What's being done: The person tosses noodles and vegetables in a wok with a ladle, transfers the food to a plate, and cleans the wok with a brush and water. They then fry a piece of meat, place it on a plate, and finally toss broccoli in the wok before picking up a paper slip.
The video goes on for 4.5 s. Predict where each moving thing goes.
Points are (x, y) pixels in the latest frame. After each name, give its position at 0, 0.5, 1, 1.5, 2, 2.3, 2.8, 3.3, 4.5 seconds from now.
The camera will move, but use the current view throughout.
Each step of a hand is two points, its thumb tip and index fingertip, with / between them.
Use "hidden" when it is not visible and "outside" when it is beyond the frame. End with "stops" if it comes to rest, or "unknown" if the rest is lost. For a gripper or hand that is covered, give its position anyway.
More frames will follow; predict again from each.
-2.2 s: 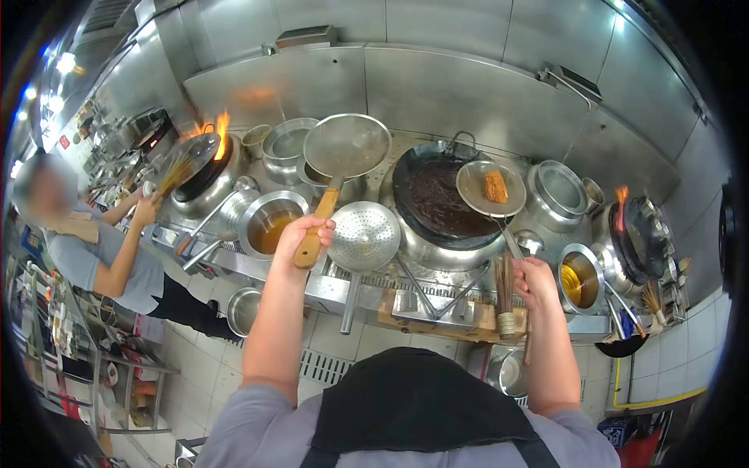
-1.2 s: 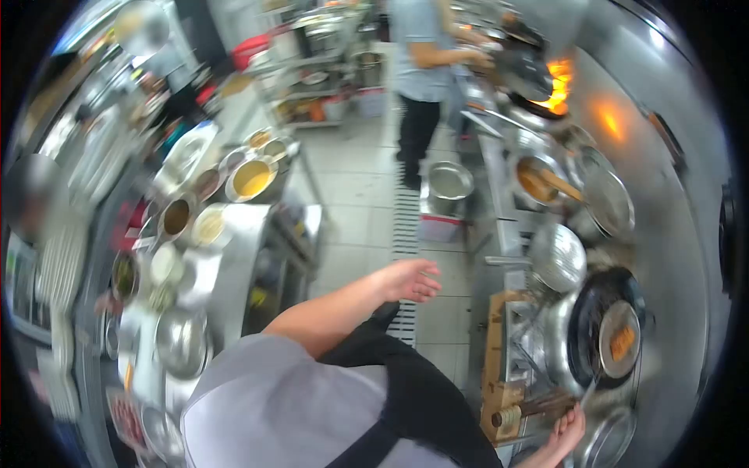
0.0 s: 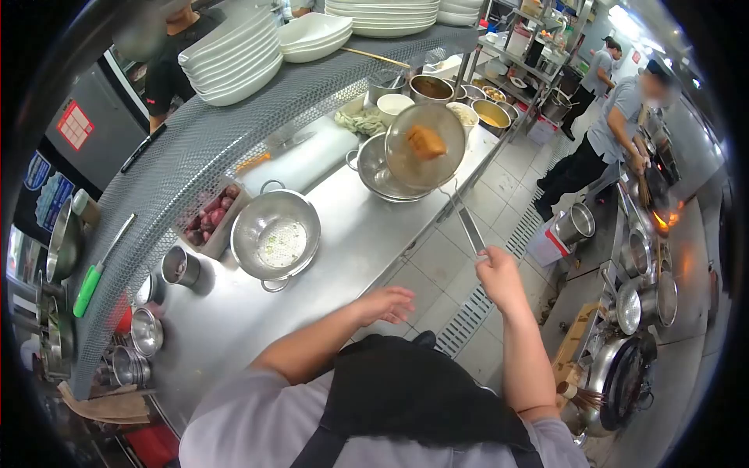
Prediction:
mesh skimmer with metal handle: (425, 147) (419, 132) (521, 180) (661, 372) (638, 395) (644, 367) (664, 329) (630, 308) (628, 321)
piece of fried meat: (426, 143) (372, 159) stops
left hand: (408, 297)/(413, 293) (384, 194)/(398, 206) (427, 232)/(441, 238) (440, 271)/(436, 275) (376, 267)/(376, 269) (391, 272)/(394, 265) (418, 274)/(413, 267) (386, 291)/(383, 292) (386, 381)/(386, 375)
right hand: (478, 260)/(477, 252) (474, 249)/(477, 241) (543, 323)/(536, 314) (619, 407)/(618, 405) (613, 412)/(612, 413) (620, 387)/(620, 389) (639, 348)/(639, 351) (607, 309)/(605, 310) outside

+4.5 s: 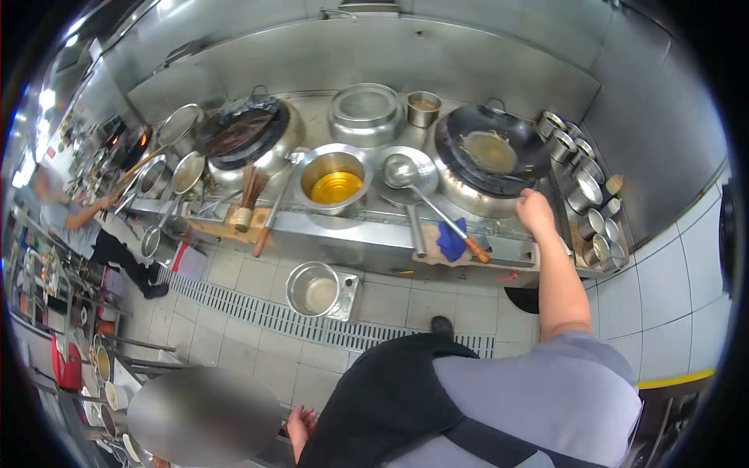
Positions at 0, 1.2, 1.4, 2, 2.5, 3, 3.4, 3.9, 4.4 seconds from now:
steel ladle with wooden grip: (428, 202) (431, 98) (432, 88) (398, 100) (496, 99) (552, 113) (489, 77) (391, 102) (392, 74)
left hand: (300, 407)/(301, 405) (379, 304)/(379, 303) (369, 308)/(370, 307) (400, 242)/(399, 244) (514, 184)/(507, 168) (527, 184)/(516, 189) (509, 196)/(503, 184) (401, 301)/(394, 301) (373, 307)/(367, 307)
right hand: (519, 201)/(523, 196) (440, 111)/(440, 110) (460, 103)/(461, 105) (415, 103)/(416, 107) (520, 110)/(513, 113) (567, 142)/(568, 144) (513, 115)/(512, 116) (404, 102)/(408, 103) (398, 88)/(400, 93)

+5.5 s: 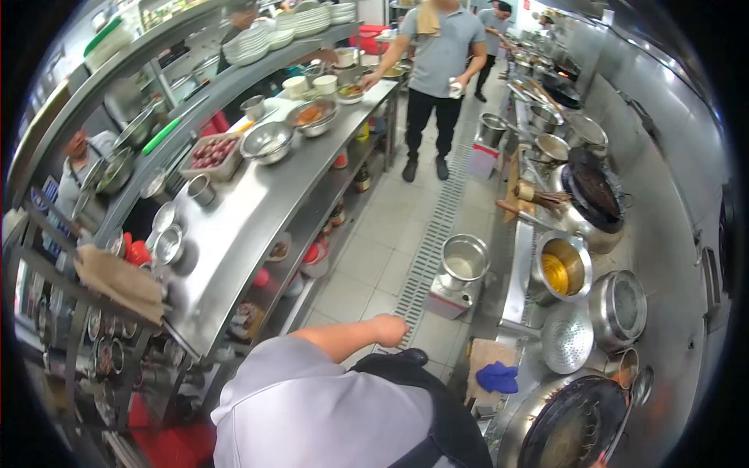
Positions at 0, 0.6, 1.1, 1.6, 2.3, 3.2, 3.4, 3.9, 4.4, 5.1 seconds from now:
steel ladle with wooden grip: (626, 415) hidden hidden hidden hidden hidden (575, 407) (575, 407) (577, 424) (582, 422)
bamboo wok brush: hidden hidden hidden hidden hidden hidden hidden outside outside (587, 443)
left hand: (396, 338)/(397, 334) (342, 360)/(342, 355) (281, 346)/(286, 342) (232, 313)/(236, 301) (119, 291)/(111, 289) (257, 336)/(265, 340) (248, 310)/(249, 313) (388, 351)/(387, 344) (557, 385)/(566, 377) (571, 391)/(573, 386)
right hand: (609, 449)/(602, 434) (521, 448)/(517, 444) (471, 421)/(481, 418) (444, 360)/(459, 352) (354, 362)/(362, 350) (148, 298)/(148, 284) (244, 321)/(236, 312) outside outside (575, 457)/(584, 445)

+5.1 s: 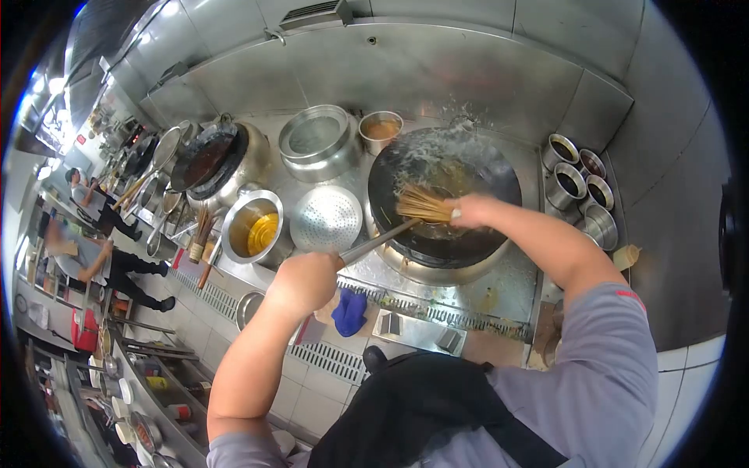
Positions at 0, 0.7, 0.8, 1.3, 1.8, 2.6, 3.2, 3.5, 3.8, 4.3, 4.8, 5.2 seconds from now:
steel ladle with wooden grip: (392, 233) (402, 228) (396, 230) (382, 232) (360, 198) (318, 254) stops
bamboo wok brush: (431, 208) (429, 215) (452, 205) (484, 188) (453, 188) (427, 172) (433, 208) (439, 200) (426, 188) (415, 164) (410, 219) (435, 212)
left hand: (332, 276)/(331, 267) (331, 268)/(339, 251) (324, 272)/(332, 260) (324, 305)/(316, 309) (331, 293)/(323, 298) (304, 326)/(298, 325) (306, 331)/(297, 317) (302, 338)/(291, 319) (292, 343)/(280, 337) (299, 394)/(288, 389) (304, 407)/(299, 408) (308, 411)/(302, 411)
right hand: (456, 210)/(443, 197) (464, 238)/(452, 220) (486, 216)/(478, 204) (510, 220)/(508, 187) (472, 235)/(478, 197) (439, 187)/(443, 190) (451, 220)/(455, 218) (456, 216)/(462, 216) (438, 204)/(442, 205) (424, 183)/(429, 188) (431, 233)/(435, 234) (452, 226)/(456, 227)

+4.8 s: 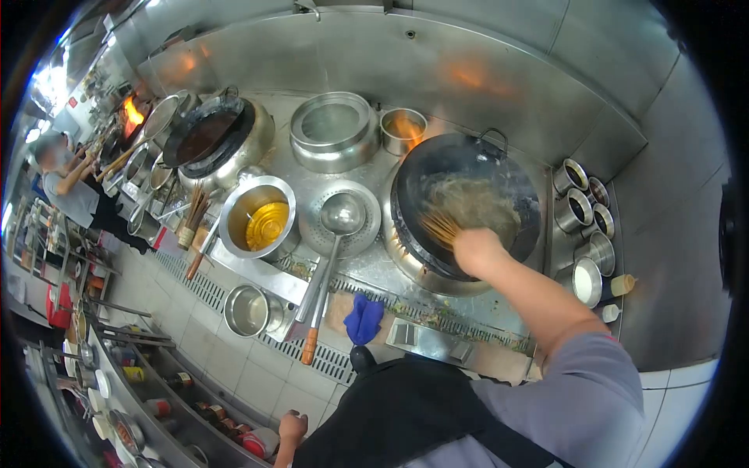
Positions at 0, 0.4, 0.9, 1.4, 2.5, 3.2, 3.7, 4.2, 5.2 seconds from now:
black wok: (467, 205) (467, 205) (467, 205) (467, 205) (467, 205) (467, 205) (467, 205) (465, 207) (477, 177)
bamboo wok brush: (445, 230) (465, 224) (487, 222) (496, 252) (456, 223) (450, 185) (541, 143) (529, 263) (581, 289)
left hand: (303, 414)/(296, 413) (305, 416)/(298, 416) (309, 422)/(303, 424) (310, 412)/(303, 411) (312, 416)/(310, 417) (316, 419)/(310, 420) (417, 352)/(415, 331) (471, 288)/(458, 286) (501, 232)/(470, 229)
right hand: (466, 248)/(467, 248) (481, 242)/(484, 242) (500, 242)/(504, 240) (517, 276)/(518, 271) (474, 239)/(475, 237) (467, 198)/(468, 204) (554, 161)/(557, 160) (547, 284)/(543, 259) (586, 336)/(592, 303)

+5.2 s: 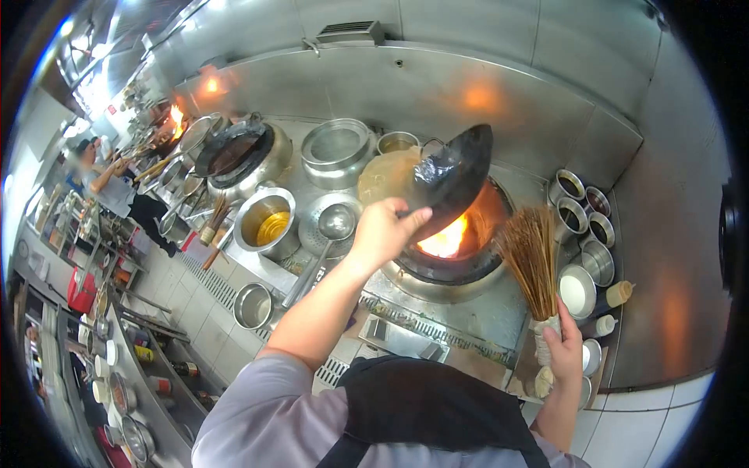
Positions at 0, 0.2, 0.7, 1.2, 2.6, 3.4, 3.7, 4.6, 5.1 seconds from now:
black wok: (442, 183) (422, 161) (434, 236) (443, 216) (444, 218) (444, 218) (440, 220) hidden hidden
bamboo wok brush: (535, 278) (544, 283) (562, 233) (485, 180) (462, 243) (546, 211) (546, 211) hidden hidden
left hand: (427, 214)/(405, 216) (404, 161)/(387, 171) (438, 304)/(422, 302) (445, 286)/(435, 281) (422, 296)/(429, 269) (422, 308)/(426, 275) (424, 316)/(428, 284) outside unknown
right hand: (544, 331)/(555, 296) (550, 330)/(559, 301) (578, 259)/(564, 239) (487, 182)/(498, 176) (481, 235)/(480, 226) (538, 221)/(541, 217) (499, 280)/(502, 271) (283, 423)/(283, 408) (223, 416)/(219, 409)

